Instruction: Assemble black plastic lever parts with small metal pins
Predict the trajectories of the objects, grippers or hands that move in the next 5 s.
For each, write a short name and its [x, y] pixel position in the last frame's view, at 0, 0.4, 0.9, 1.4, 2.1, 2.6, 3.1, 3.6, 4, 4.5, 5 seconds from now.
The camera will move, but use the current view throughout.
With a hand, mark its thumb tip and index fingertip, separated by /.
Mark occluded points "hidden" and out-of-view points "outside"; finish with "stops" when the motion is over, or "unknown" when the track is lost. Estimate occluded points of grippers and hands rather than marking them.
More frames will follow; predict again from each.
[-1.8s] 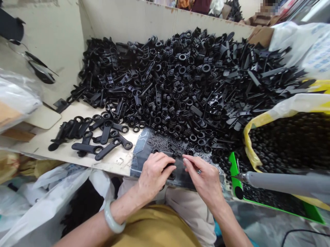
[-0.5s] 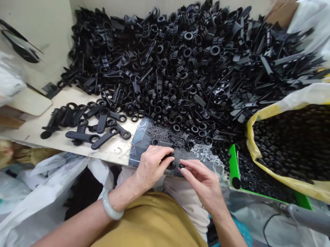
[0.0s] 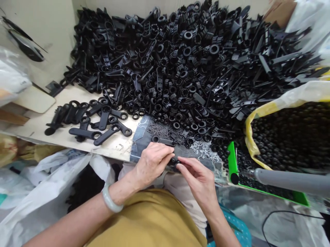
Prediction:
grey electric screwdriver: [294, 181] [294, 181] [294, 181] [294, 181] [294, 181] outside outside [301, 167] [291, 165] hidden hidden
small black plastic cap: [176, 161] [176, 163] [170, 164] [170, 162] hidden hidden hidden hidden hidden hidden hidden
left hand: [172, 154]/[174, 154] [172, 153]/[172, 156] [169, 158]/[174, 157] [168, 162]/[175, 153] [163, 158]/[173, 145] [169, 159]/[182, 150] [168, 157]/[178, 142] [168, 158]/[176, 145] [168, 160]/[176, 147] [169, 161]/[177, 152] [177, 166]/[177, 161]
right hand: [179, 165]/[177, 159] [178, 165]/[176, 161] [175, 167]/[170, 165] [172, 165]/[172, 168] [176, 170]/[174, 158] [261, 171]/[276, 153] [236, 150]/[249, 145] [228, 146]/[229, 151] [226, 146]/[225, 151] [245, 154]/[249, 140] [217, 156]/[223, 149]

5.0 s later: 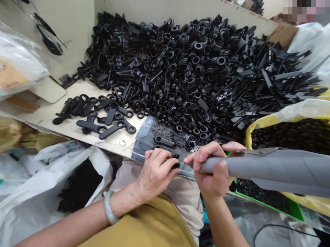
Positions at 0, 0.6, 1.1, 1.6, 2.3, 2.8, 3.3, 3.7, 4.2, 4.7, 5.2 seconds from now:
grey electric screwdriver: [271, 169] [255, 162] [249, 160] [249, 149] [263, 161] [293, 167] [302, 168] [301, 167] [295, 172] [262, 165] [242, 158]
black plastic lever with ring end: [173, 156] [171, 155] [171, 155] [167, 151] [169, 152] hidden hidden hidden [172, 153] [166, 151] [166, 151]
left hand: [178, 166]/[177, 162] [179, 164]/[178, 163] [179, 164]/[179, 164] [178, 164]/[179, 163] [179, 165]/[180, 159] [186, 161]/[186, 163] [188, 160]/[189, 163] [191, 159]/[191, 163] [175, 153]/[175, 156] [163, 158]/[172, 160] [173, 164]/[180, 162]
right hand: [220, 156]/[225, 151] [216, 158]/[217, 150] [216, 159]/[217, 149] [214, 148]/[219, 144] [234, 159]/[227, 149] [243, 162]/[235, 151] [243, 161]/[236, 152] [244, 160]/[236, 152] [267, 169]/[253, 155] [222, 163]/[219, 153] [213, 161]/[212, 150]

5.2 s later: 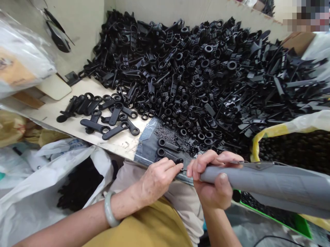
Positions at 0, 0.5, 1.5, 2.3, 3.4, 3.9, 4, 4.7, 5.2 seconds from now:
grey electric screwdriver: [271, 184] [263, 177] [306, 186] [289, 193] [275, 174] [255, 165] [251, 160] [297, 183] [278, 181]
black plastic lever with ring end: [170, 155] [170, 155] [170, 155] [170, 155] [176, 159] stops
left hand: [177, 169]/[184, 168] [178, 169]/[182, 171] [178, 169]/[182, 146] [179, 174]/[184, 151] [182, 162]/[184, 158] [181, 161]/[180, 163] [181, 160]/[178, 164] [181, 161]/[182, 160] [181, 161]/[183, 159]
right hand: [224, 174]/[222, 161] [206, 159]/[217, 160] [235, 164]/[236, 162] [222, 171]/[225, 166] [223, 158]/[225, 153] [199, 149]/[209, 152] [196, 148]/[206, 152] [239, 160]/[248, 161] [230, 160]/[238, 161]

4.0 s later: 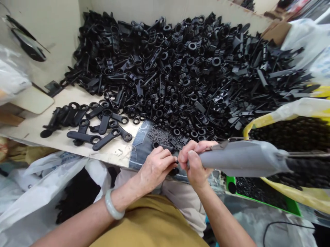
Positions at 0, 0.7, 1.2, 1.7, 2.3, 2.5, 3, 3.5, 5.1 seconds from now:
grey electric screwdriver: [241, 158] [286, 175] [269, 173] [308, 190] [257, 153] [246, 150] [244, 146] [232, 136] hidden
black plastic lever with ring end: [163, 146] [163, 146] [163, 146] [163, 146] [173, 146] [173, 146] [173, 147] [172, 149] [149, 166]
black plastic lever with ring end: [172, 161] [174, 160] [174, 160] [173, 160] [173, 163] [173, 163] [173, 163] [173, 163] [154, 176]
black plastic lever with ring end: [172, 172] [172, 172] [172, 172] [172, 172] [172, 172] [172, 172] [172, 172] [172, 172] [159, 178]
left hand: [177, 162]/[175, 166] [177, 162]/[178, 161] [177, 162]/[179, 160] [176, 162]/[180, 156] [179, 151]/[180, 149] [178, 149]/[179, 152] [177, 149]/[178, 153] [177, 151]/[176, 152] [169, 182]/[161, 179]
right hand: [189, 150]/[200, 153] [232, 157]/[240, 156] [223, 157]/[231, 157] [245, 164]/[251, 164] [204, 140]/[212, 138] [199, 139]/[207, 138] [199, 136]/[207, 135] [187, 134]/[196, 134] unknown

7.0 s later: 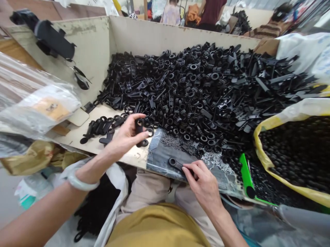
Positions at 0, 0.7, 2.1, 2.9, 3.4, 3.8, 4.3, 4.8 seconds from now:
black plastic lever with ring end: [180, 167] hidden [181, 152] stops
black plastic lever with ring end: [139, 127] [175, 151] [184, 161] [182, 163] [182, 163] [186, 163] [186, 152] [182, 152]
black plastic lever with ring end: [141, 141] [168, 144] hidden [172, 160] [177, 169] [185, 171] [187, 162] [182, 161]
black plastic lever with ring end: hidden hidden hidden [176, 174] [178, 179] [182, 178] [177, 167] [177, 167]
left hand: [149, 133]/[145, 117] [173, 141]/[173, 139] [166, 170]/[183, 158] [167, 144]/[173, 141] [169, 169]/[177, 157] [179, 167]/[187, 155] [179, 166]/[187, 154] [177, 159]/[186, 155]
right hand: [186, 168]/[183, 168] [182, 159]/[180, 148] [192, 159]/[184, 155] [184, 172]/[184, 161] [187, 174]/[183, 170] [193, 169]/[189, 165] [193, 150]/[187, 148] [176, 134]/[179, 137]

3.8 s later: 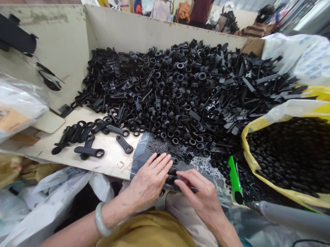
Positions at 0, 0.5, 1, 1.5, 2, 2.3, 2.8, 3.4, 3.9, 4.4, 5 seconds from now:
black plastic lever with ring end: [173, 170] [173, 158] [169, 158] [165, 158] [165, 158] [165, 158] [169, 161] stops
black plastic lever with ring end: [172, 179] [174, 169] [169, 168] [164, 167] [164, 167] [164, 167] [164, 167] hidden hidden hidden hidden
black plastic lever with ring end: [168, 188] [163, 176] [163, 176] [163, 176] [163, 176] [163, 176] [163, 176] hidden hidden hidden hidden
small black plastic cap: hidden hidden hidden hidden [174, 138] [181, 151] [187, 160] [177, 160] [175, 160] [176, 163] [174, 163]
left hand: [165, 175]/[174, 162] [165, 174]/[174, 161] [163, 168]/[173, 162] [156, 137]/[157, 141] [160, 136]/[159, 139] [164, 140]/[164, 139] [172, 173]/[176, 170] [172, 173]/[176, 170] [171, 174]/[174, 172] stops
right hand: [179, 178]/[175, 173] [179, 157]/[174, 154] [163, 139]/[166, 141] [175, 141]/[176, 142] [175, 141]/[173, 137] [183, 153]/[182, 149] [189, 160]/[185, 155] [180, 162]/[178, 159] [179, 162]/[175, 159] [180, 165]/[175, 160] [179, 165]/[174, 162]

